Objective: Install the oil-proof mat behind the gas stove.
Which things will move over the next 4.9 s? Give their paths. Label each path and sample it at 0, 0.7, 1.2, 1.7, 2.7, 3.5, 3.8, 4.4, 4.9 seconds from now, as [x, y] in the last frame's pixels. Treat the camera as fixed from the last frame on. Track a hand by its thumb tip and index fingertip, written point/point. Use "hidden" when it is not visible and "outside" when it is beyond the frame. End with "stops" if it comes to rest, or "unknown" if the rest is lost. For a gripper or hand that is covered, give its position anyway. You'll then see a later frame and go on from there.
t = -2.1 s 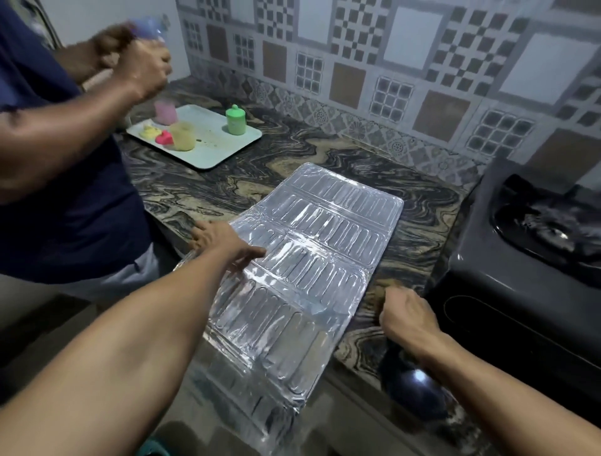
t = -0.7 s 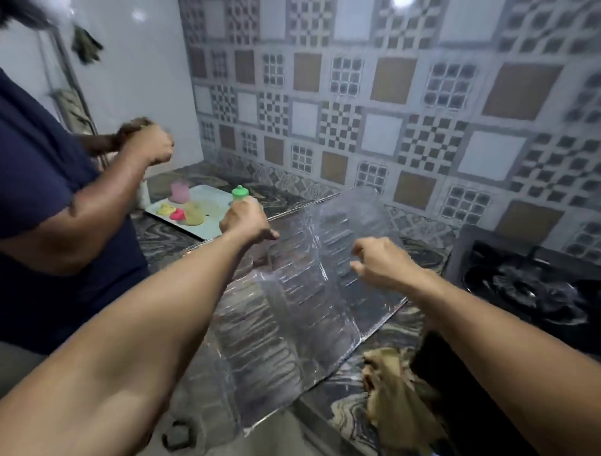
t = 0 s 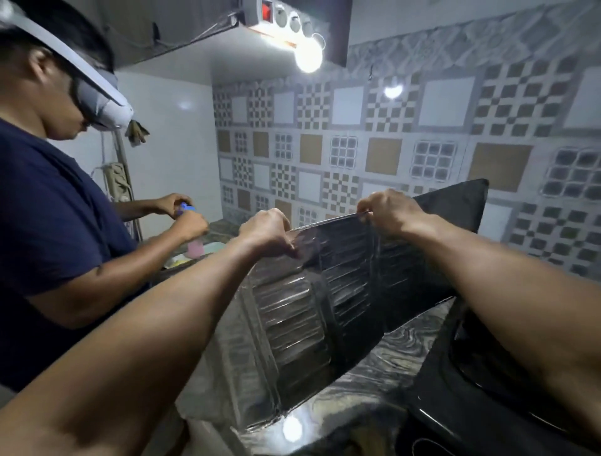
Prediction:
aluminum foil oil-proof mat: [324, 296] [433, 251] [534, 223] [579, 253] [576, 282] [568, 283] [554, 279] [553, 285] [552, 284]
left hand: [306, 256]/[290, 243] [339, 231]/[326, 221] [411, 204]/[399, 204] [476, 217]/[454, 216] [484, 244]/[475, 245] [473, 243]/[470, 250] [472, 244]/[465, 250] [481, 233]/[470, 240] [481, 234]/[471, 241]
right hand: [367, 212]/[359, 218] [519, 163]/[502, 165] outside outside outside [572, 250]/[573, 239] [517, 233]/[508, 226] [517, 235]/[512, 233] [517, 233]/[513, 233]

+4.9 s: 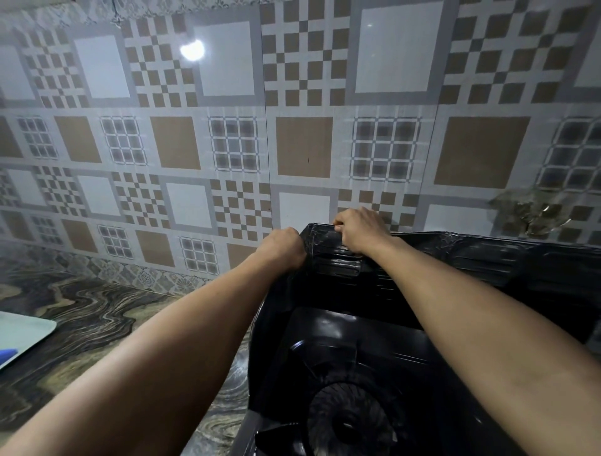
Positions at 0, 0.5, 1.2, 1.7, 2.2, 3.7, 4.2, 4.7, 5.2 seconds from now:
aluminum foil oil-proof mat: [376, 284] [379, 283] [392, 277] [377, 278] [375, 275] [373, 276] [381, 276] [380, 276] [371, 284]
left hand: [296, 240]/[290, 249] [303, 231]/[291, 243] [294, 254]/[290, 270] [293, 256]/[295, 278] [305, 266]/[301, 292] [275, 247]/[290, 264] [284, 266]/[290, 285] [274, 232]/[285, 278] [232, 243]/[235, 298]
right hand: [339, 226]/[337, 226] [335, 229]/[336, 220] [417, 232]/[419, 238] [386, 237]/[387, 241] [386, 232]/[390, 241] [409, 233]/[399, 228] [433, 236]/[416, 232] [424, 235]/[411, 222] [384, 255]/[376, 234]

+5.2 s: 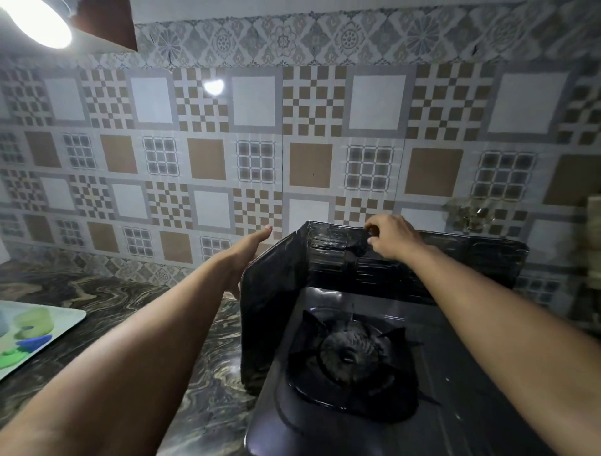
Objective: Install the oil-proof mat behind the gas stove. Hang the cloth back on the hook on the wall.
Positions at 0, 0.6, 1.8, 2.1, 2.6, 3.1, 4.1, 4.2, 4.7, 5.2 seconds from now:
aluminum foil oil-proof mat: [362, 263] [339, 270] stops
brown cloth: hidden outside outside outside outside [307, 417] [508, 295] [515, 285] [502, 272] [474, 250]
left hand: [272, 227]/[267, 270] [207, 365]/[207, 375] outside outside [182, 440]/outside outside/[293, 419] [478, 265]/[492, 246] [486, 263]/[501, 245] [484, 242]/[486, 242] [459, 220]/[453, 221]
right hand: [372, 239]/[365, 225] [277, 372]/[280, 365] outside outside [270, 393]/[259, 393] [317, 259]/[294, 274] [565, 272]/[575, 268] [569, 273]/[572, 270] [547, 249]/[527, 243] [503, 237]/[480, 218]

